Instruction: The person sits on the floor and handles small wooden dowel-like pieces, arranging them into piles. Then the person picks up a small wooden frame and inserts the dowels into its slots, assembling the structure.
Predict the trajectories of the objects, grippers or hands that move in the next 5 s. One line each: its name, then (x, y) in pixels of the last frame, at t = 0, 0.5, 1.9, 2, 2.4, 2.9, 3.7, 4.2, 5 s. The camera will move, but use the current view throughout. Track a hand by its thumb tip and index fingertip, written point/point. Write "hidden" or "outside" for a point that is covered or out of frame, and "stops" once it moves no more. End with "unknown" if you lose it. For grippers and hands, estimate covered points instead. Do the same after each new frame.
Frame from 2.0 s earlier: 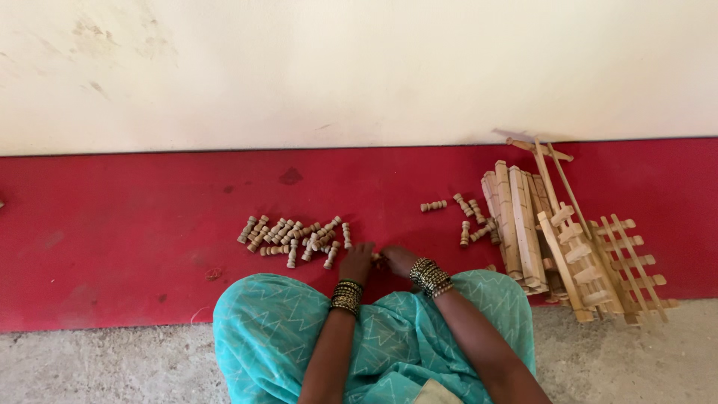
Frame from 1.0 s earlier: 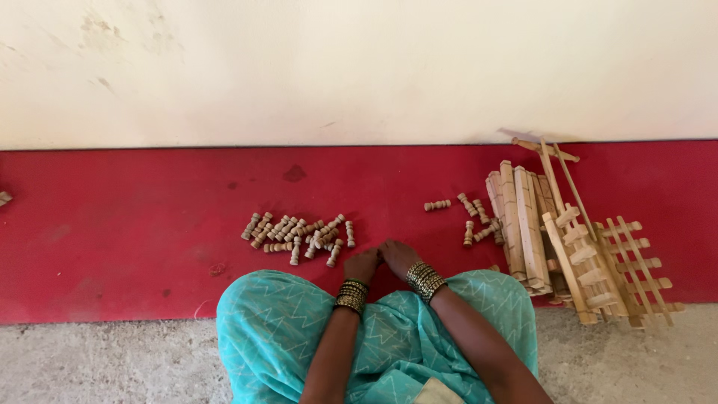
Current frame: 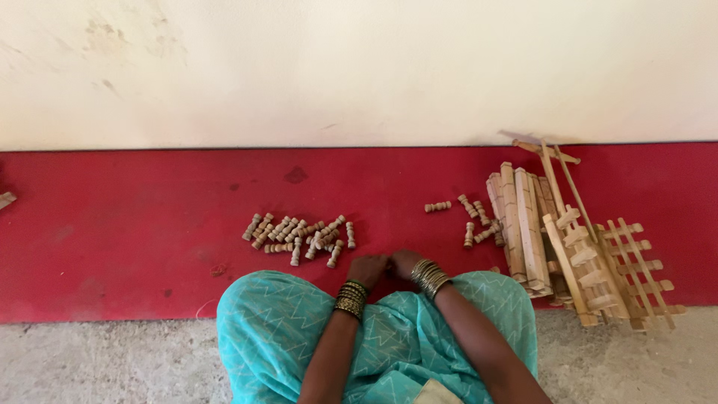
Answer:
turned wooden dowel: (438, 206) (438, 206) (438, 206) (440, 208) (418, 218) (408, 241) (390, 253) (380, 260) (384, 260)
left hand: (387, 261)/(386, 258) (391, 268)/(389, 266) (314, 234)/(302, 235) (316, 236)/(297, 238) (327, 239)/(304, 229) (359, 242)/(353, 222) (379, 256)/(376, 257) (384, 256)/(378, 258) (392, 266)/(388, 263)
right hand: (382, 268)/(385, 266) (389, 278)/(400, 284) (433, 227)/(421, 201) (433, 232)/(421, 203) (421, 231)/(404, 224) (403, 237)/(419, 229) (383, 264)/(370, 246) (386, 247)/(378, 231) (393, 271)/(390, 267)

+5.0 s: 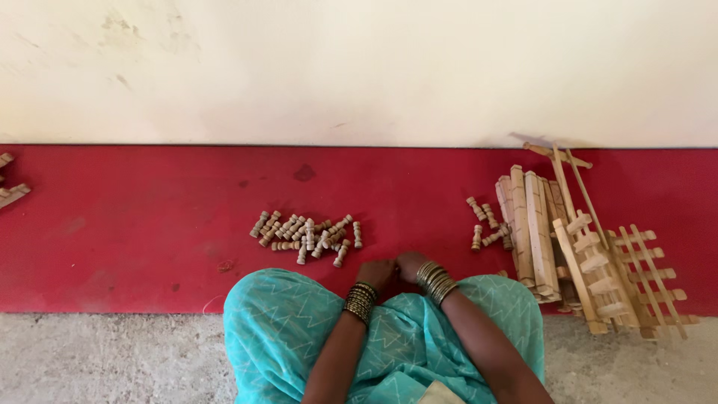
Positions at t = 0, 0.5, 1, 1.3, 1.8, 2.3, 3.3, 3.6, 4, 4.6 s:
turned wooden dowel: (390, 260) (393, 260) (304, 237) (307, 243) (307, 243) (307, 243) (307, 243) (307, 243) hidden hidden
turned wooden dowel: (477, 237) (477, 237) (473, 231) (428, 250) (415, 257) (409, 258) (396, 259) (337, 240) (312, 237) (313, 242)
turned wooden dowel: (494, 236) (494, 236) (494, 236) (494, 236) (494, 236) (494, 236) (494, 236) (494, 236) (468, 233) (430, 230)
turned wooden dowel: (259, 224) (259, 224) (259, 224) (259, 224) (259, 224) (259, 224) (259, 224) (259, 224) (250, 221) (228, 213)
turned wooden dowel: (270, 223) (270, 223) (270, 223) (270, 223) (270, 223) (270, 223) (270, 223) (270, 223) (263, 219) (254, 214)
left hand: (398, 266)/(393, 263) (389, 263)/(386, 235) (319, 237)/(291, 242) (358, 241)/(347, 226) (378, 257)/(377, 246) (392, 272)/(391, 257) (386, 260)/(390, 237) (347, 239)/(335, 237) (327, 238)/(299, 234) (353, 243)/(328, 217)
right hand: (398, 272)/(395, 268) (391, 246)/(394, 262) (454, 229)/(461, 231) (425, 238)/(426, 243) (419, 254)/(417, 244) (389, 266)/(388, 264) (390, 257)/(398, 271) (461, 228)/(462, 230) (457, 233)/(463, 238) (428, 239)/(423, 228)

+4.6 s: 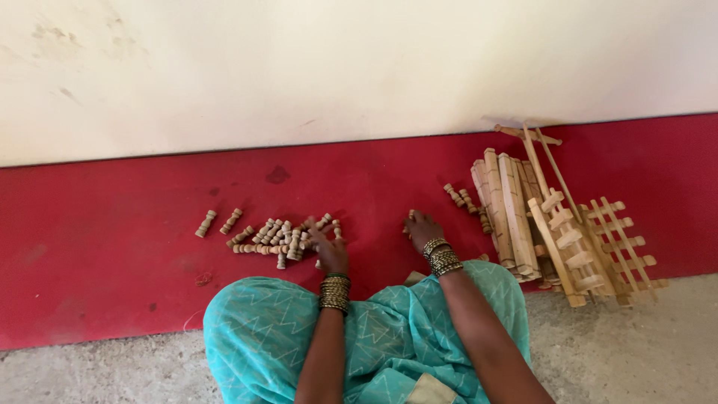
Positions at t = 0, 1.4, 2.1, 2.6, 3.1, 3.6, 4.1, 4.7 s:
turned wooden dowel: (411, 220) (377, 253) (338, 239) (282, 241) stops
turned wooden dowel: (453, 195) (453, 195) (453, 195) (453, 195) (452, 195) (443, 199) (409, 245) (371, 255)
left hand: (337, 239)/(308, 216) (380, 242)/(382, 263) (333, 237)/(347, 245) (301, 233)/(293, 229) (311, 235)/(303, 230) (325, 244)/(326, 235) (349, 247)/(349, 240) (374, 262)/(369, 247)
right hand: (410, 228)/(405, 218) (381, 245)/(382, 244) (385, 230)/(380, 226) (386, 228)/(386, 231) (442, 213)/(444, 192) (444, 212)/(437, 202) (410, 235)/(402, 235) (373, 247)/(367, 241)

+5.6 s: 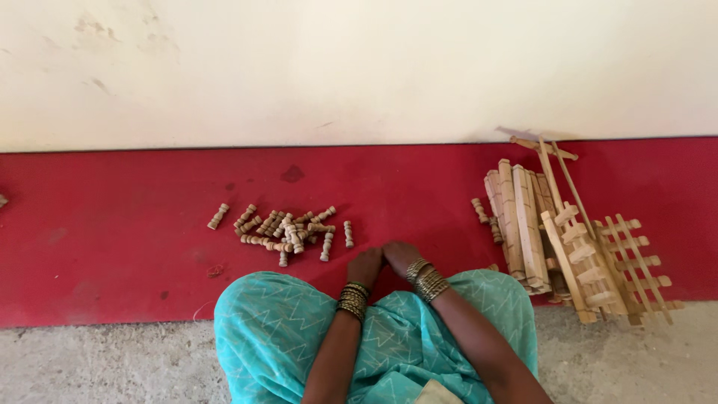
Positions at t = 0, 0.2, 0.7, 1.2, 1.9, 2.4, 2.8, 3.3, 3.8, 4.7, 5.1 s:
turned wooden dowel: hidden hidden hidden (347, 242) (317, 243) (325, 238) stops
turned wooden dowel: (480, 210) (480, 210) (480, 210) (480, 210) (471, 212) (398, 235) (382, 247) (387, 251) (392, 255) (337, 244) (341, 245)
turned wooden dowel: (496, 229) (496, 229) (496, 229) (496, 229) (496, 229) (496, 229) (496, 229) (496, 229) (496, 229) (495, 225) (413, 253)
left hand: (386, 255)/(382, 253) (394, 264)/(391, 254) (389, 257)/(388, 257) (353, 243)/(352, 257) (332, 247)/(307, 243) (366, 249)/(354, 225) (377, 251)/(371, 248) (388, 254)/(383, 250) (377, 253)/(379, 247) (343, 248)/(327, 250) (364, 248)/(349, 234)
right hand: (381, 254)/(383, 253) (391, 273)/(393, 274) (383, 257)/(383, 255) (411, 225)/(406, 225) (464, 226)/(468, 203) (398, 228)/(396, 232) (398, 230)/(390, 225) (389, 254)/(395, 255) (398, 259)/(389, 252) (473, 229)/(477, 228) (416, 243)/(408, 244)

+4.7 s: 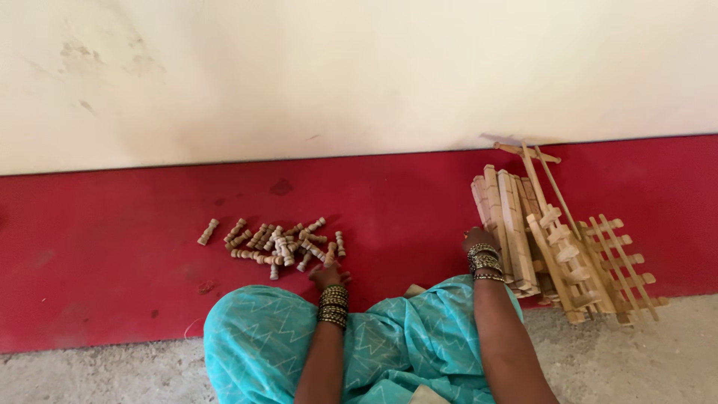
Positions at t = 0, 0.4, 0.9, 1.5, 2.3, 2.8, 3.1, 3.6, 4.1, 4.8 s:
turned wooden dowel: (485, 230) (405, 260) (383, 243) (377, 261) (373, 261) hidden hidden hidden (374, 258) (319, 256)
left hand: (336, 258)/(320, 261) (358, 258)/(342, 244) (378, 280)/(379, 255) (376, 266)/(370, 262) (379, 262)/(370, 263) (381, 258)/(376, 258) (383, 260)/(377, 263) (382, 268)/(380, 270) (367, 255)/(366, 258) (329, 252)/(304, 259)
right hand: (465, 234)/(468, 234) (408, 251)/(400, 252) (398, 247)/(380, 232) (381, 260)/(374, 252) (383, 257)/(374, 251) (377, 258)/(370, 252) (380, 269)/(365, 252) (379, 270)/(373, 262) (388, 250)/(380, 250) (395, 255)/(386, 254)

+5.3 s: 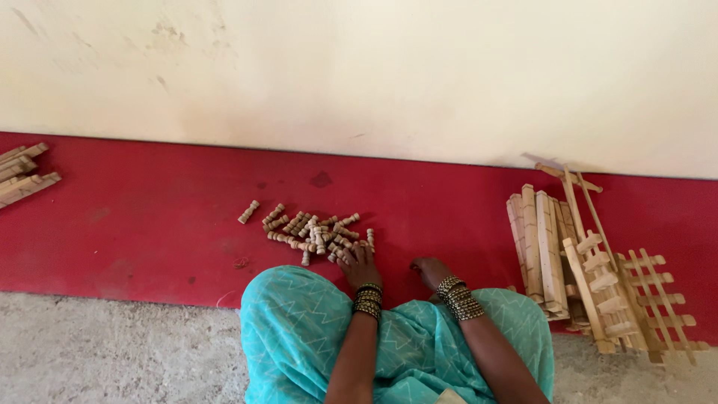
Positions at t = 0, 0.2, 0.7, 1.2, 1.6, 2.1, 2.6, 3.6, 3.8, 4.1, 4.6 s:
turned wooden dowel: (360, 253) (360, 253) (360, 253) (360, 253) (357, 253) (339, 253) hidden hidden hidden hidden hidden
turned wooden dowel: (370, 240) (370, 240) (370, 240) (370, 240) (366, 239) (348, 238) (348, 240) (348, 240) (348, 240) (352, 242) (349, 231)
left hand: (372, 260)/(365, 238) (367, 251)/(355, 231) (347, 246)/(318, 239) (405, 280)/(394, 248) (399, 262)/(378, 235) (377, 249)/(351, 232) (345, 233)/(315, 230) (257, 273)/(238, 242) (295, 274)/(281, 247) (319, 274)/(303, 243) (304, 262)/(292, 230)
right hand: (418, 264)/(408, 261) (419, 265)/(409, 262) (421, 267)/(409, 265) (418, 268)/(408, 266) (419, 269)/(408, 266) (420, 268)/(409, 267) (416, 267)/(407, 267) (388, 279)/(367, 272) (366, 282)/(346, 274) (348, 273)/(330, 269) (354, 257)/(336, 250)

